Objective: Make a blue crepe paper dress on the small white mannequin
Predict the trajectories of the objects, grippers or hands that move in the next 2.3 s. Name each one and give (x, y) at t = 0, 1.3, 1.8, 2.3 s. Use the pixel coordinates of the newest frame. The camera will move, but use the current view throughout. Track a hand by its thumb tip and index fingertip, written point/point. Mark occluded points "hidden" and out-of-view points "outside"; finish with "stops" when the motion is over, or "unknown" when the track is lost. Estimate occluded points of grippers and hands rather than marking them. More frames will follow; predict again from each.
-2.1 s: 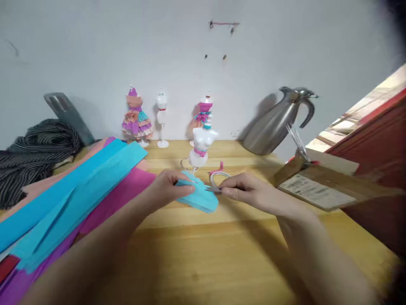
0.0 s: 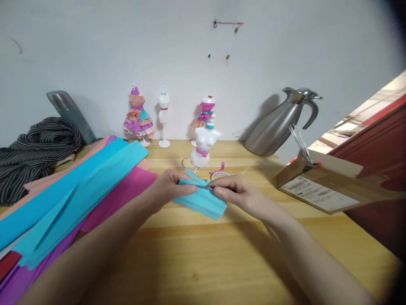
left hand: (201, 191)/(194, 196) (201, 192)/(199, 195) (204, 199)/(201, 201) unknown
right hand: (213, 191)/(219, 204) (216, 189)/(237, 198) (211, 195)/(213, 206) (207, 194)/(206, 204)

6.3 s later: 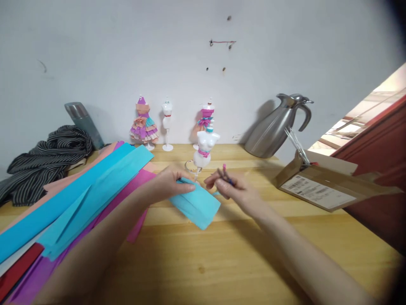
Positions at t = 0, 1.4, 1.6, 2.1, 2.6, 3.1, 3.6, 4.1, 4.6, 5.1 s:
light blue crepe paper piece: hidden (193, 204) (193, 203) (198, 179) (203, 179) (178, 215) stops
blue-handled thread snips: (226, 178) (215, 192) (215, 190) (226, 178) (234, 176) (209, 206) (203, 218) stops
pink crepe paper strip: (224, 167) (224, 167) (224, 167) (224, 167) (224, 167) (224, 167) (224, 167) (220, 170) (211, 177) (205, 190)
right hand: (214, 182)/(209, 185) (199, 196)/(216, 200) (199, 194)/(216, 199) (209, 179)/(219, 188) (218, 172)/(224, 181) (215, 212)/(216, 213) (214, 215)/(207, 219) (226, 171)/(222, 173) (217, 188)/(219, 191) (215, 194)/(215, 196)

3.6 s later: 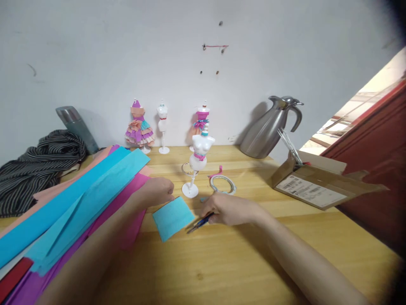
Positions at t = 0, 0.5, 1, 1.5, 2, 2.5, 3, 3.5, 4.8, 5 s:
pink crepe paper strip: (220, 170) (216, 173) (208, 181) (202, 196) (194, 187) (193, 182) (193, 183) stops
thin light blue paper offcut: (204, 200) (204, 200) (204, 200) (204, 200) (204, 200) (212, 196) (207, 199) (207, 199) (210, 197) (210, 197)
left hand: (171, 197)/(168, 199) (174, 191)/(170, 195) (200, 201)/(199, 194) (198, 191)/(193, 197) (191, 184)/(189, 190) (191, 182)/(189, 187) stops
right hand: (212, 218)/(205, 223) (222, 172)/(218, 175) (214, 191)/(216, 194) (211, 198)/(212, 199) (222, 183)/(225, 188) (217, 188)/(216, 192) (215, 193)/(203, 187) (216, 187)/(216, 191) (225, 185)/(226, 188) (229, 185)/(222, 187)

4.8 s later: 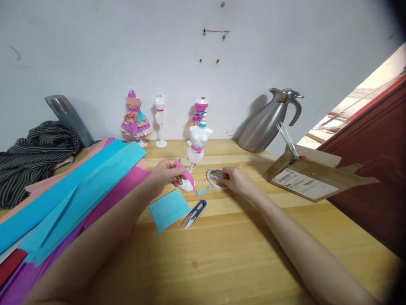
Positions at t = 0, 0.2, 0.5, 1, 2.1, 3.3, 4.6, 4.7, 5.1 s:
pink crepe paper strip: (187, 174) (186, 173) (187, 173) (186, 174) (184, 174) (210, 199) (211, 191) (214, 200) (215, 217)
white tape roll: (217, 179) (217, 178) (217, 178) (217, 178) (225, 173) (214, 186) (216, 198) (222, 206) (219, 206)
thin light blue paper offcut: (207, 190) (207, 189) (206, 190) (205, 191) (223, 166) hidden (238, 171) (236, 175) (231, 194)
left hand: (188, 171)/(186, 176) (189, 172)/(187, 179) (189, 173)/(187, 178) (189, 174)/(188, 179) (190, 173)/(187, 178) (208, 191)/(203, 194) (203, 185)/(201, 194) (208, 194)/(203, 200) (215, 216)/(207, 216)
right hand: (222, 179)/(222, 181) (226, 178)/(218, 180) (219, 177)/(217, 178) (217, 174)/(217, 178) (224, 168)/(228, 172) (213, 206)/(207, 213) (235, 172)/(238, 177) (232, 179)/(236, 184) (227, 196)/(229, 199)

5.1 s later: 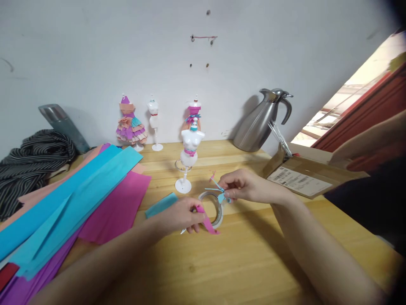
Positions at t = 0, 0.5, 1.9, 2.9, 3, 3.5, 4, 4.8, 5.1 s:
pink crepe paper strip: (206, 220) (164, 209) (158, 205) stops
white tape roll: (210, 209) (202, 211) (195, 218) (195, 207) (198, 218) (195, 209) (195, 208) (197, 218) (197, 219)
thin light blue paper offcut: (222, 197) (221, 199) (212, 183) (224, 167) (221, 182) (217, 176) (216, 169) hidden hidden
left hand: (210, 218)/(202, 219) (162, 198)/(161, 195) (212, 210)/(202, 215) (218, 224)/(206, 225) (218, 222)/(207, 225) (216, 226)/(208, 228) (220, 224)/(208, 227) (214, 205)/(203, 210) (211, 207)/(201, 214)
right hand: (221, 198)/(223, 200) (220, 202)/(225, 204) (213, 179)/(218, 182) (222, 170)/(229, 178) (218, 183)/(220, 186) (216, 177)/(222, 183) (216, 170)/(223, 176) (218, 167)/(225, 175) (214, 173)/(221, 176)

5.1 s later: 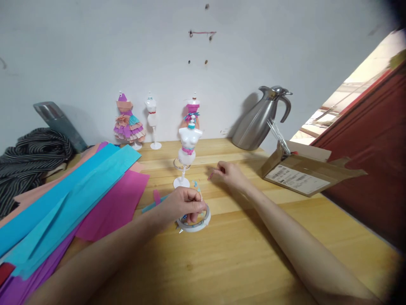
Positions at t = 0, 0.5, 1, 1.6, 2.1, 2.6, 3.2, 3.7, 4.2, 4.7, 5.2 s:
white tape roll: (194, 218) (193, 215) (192, 203) (204, 193) (202, 185) (205, 191) (205, 195) (204, 199) (193, 200) (198, 200) (202, 196)
left hand: (209, 205)/(199, 212) (208, 203)/(199, 209) (201, 190)/(195, 198) (191, 191)/(194, 187) (191, 186)/(194, 183) (197, 195)/(199, 193) (200, 198)/(201, 200) (202, 202)/(203, 203) (200, 194)/(199, 193) (202, 200)/(203, 200) (201, 200)/(202, 204)
right hand: (213, 172)/(219, 175) (207, 202)/(208, 204) (200, 206)/(199, 207) (216, 183)/(215, 187) (218, 177)/(216, 179) (228, 179)/(209, 165) (214, 181)/(216, 188) (208, 181)/(216, 191) (208, 198)/(204, 200) (209, 199)/(205, 203) (206, 196)/(202, 194)

